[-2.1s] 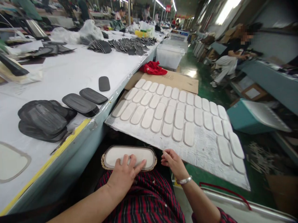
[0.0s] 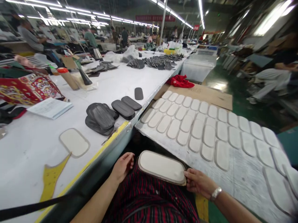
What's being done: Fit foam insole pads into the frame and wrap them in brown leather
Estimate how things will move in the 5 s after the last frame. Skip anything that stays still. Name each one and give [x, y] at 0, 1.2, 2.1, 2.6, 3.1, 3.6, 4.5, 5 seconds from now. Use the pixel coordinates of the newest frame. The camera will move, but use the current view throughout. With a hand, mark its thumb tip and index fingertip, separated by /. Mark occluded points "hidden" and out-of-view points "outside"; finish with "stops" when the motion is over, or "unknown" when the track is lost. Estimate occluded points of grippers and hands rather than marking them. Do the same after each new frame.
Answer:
left hand: [133, 154]/[134, 157] [134, 153]/[139, 156] [143, 158]/[140, 148] [173, 167]/[179, 165] [147, 157]/[156, 151] [147, 159]/[153, 153] [140, 176]/[145, 175] [140, 174]/[142, 174]
right hand: [184, 172]/[189, 177] [143, 177]/[146, 167] [174, 158]/[173, 149] [186, 170]/[178, 165] [167, 153]/[162, 157] [151, 152]/[146, 150] [150, 180]/[150, 183] [151, 178]/[152, 181]

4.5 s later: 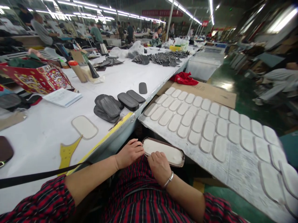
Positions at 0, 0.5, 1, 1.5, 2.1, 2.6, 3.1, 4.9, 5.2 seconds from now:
white foam pad with gray border: [85, 127] [85, 127] [85, 127] [85, 127] [85, 127] [85, 127] [85, 127] [85, 127] [97, 127]
left hand: [142, 155]/[147, 156] [142, 154]/[144, 155] [144, 151]/[144, 153] [149, 152]/[156, 147] [164, 160]/[166, 159] [168, 161]/[170, 148] [175, 161]/[174, 156] unknown
right hand: [151, 160]/[151, 162] [152, 158]/[152, 160] [153, 155]/[153, 157] [168, 162]/[169, 149] [174, 161]/[172, 164] [186, 170]/[195, 162] [182, 164]/[181, 166] [138, 168]/[138, 180] [141, 162]/[138, 167]

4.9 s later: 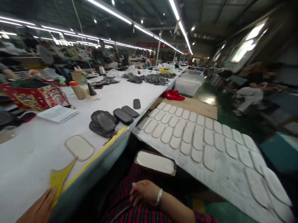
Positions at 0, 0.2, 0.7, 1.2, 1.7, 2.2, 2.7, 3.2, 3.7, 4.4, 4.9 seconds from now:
yellow forked plastic scraper: hidden hidden [124, 142] [168, 144] [183, 169] [181, 163] [184, 166] [184, 175] [181, 170] [147, 146] [146, 145]
white foam pad with gray border: [80, 147] [94, 145] [128, 138] hidden hidden hidden hidden hidden hidden hidden hidden
right hand: [132, 181]/[133, 195] [135, 173]/[132, 180] [156, 146]/[155, 147] [173, 141]/[169, 141] [181, 161]/[184, 171] [177, 156]/[178, 162] [178, 159]/[180, 168] [178, 166]/[179, 172] [178, 163]/[179, 169] [141, 143]/[145, 147] [137, 149]/[142, 150]

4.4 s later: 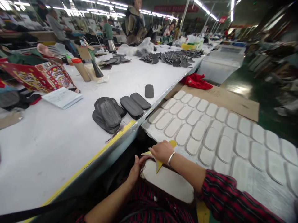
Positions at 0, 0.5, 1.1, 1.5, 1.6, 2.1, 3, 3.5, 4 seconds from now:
oval foam pad with brown leather backing: [167, 180] [171, 187] [168, 180] [168, 182] [168, 181] [167, 181] [164, 178] [168, 177] [168, 183]
yellow forked plastic scraper: [159, 155] [157, 157] [213, 179] outside [154, 218] [136, 197] [154, 176] [149, 175] [146, 205]
left hand: [137, 155]/[149, 156] [143, 161]/[149, 162] [155, 162]/[157, 161] [149, 159]/[157, 161] [140, 159]/[152, 160] [138, 152]/[154, 156] [143, 175]/[139, 182] [147, 171]/[140, 182] [131, 165]/[143, 156]
right hand: [150, 149]/[155, 153] [145, 157]/[150, 157] [207, 172]/[204, 175] [171, 220]/[170, 212] [154, 207]/[155, 206] [138, 186]/[137, 190] [156, 185]/[157, 176] [154, 186]/[152, 178] [141, 195]/[142, 198]

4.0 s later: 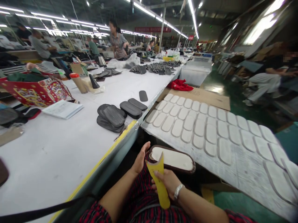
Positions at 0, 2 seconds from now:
yellow forked plastic scraper: [159, 177] [192, 190]
left hand: [142, 149]/[149, 143] [148, 143]/[156, 145]
right hand: [154, 171]/[154, 174] [187, 181]/[187, 192]

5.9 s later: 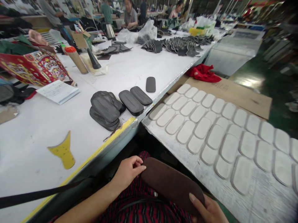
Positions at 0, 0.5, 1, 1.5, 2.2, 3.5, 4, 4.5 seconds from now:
oval foam pad with brown leather backing: [172, 184] [168, 181] [167, 180] [167, 181] [168, 183] [166, 180] [168, 181] [167, 183]
left hand: [145, 167]/[143, 165] [145, 166]/[142, 164] [146, 167]/[140, 162] [145, 167]/[140, 162] [138, 172]/[141, 161] [148, 177]/[146, 161] [144, 172]/[147, 162] [147, 175]/[146, 162]

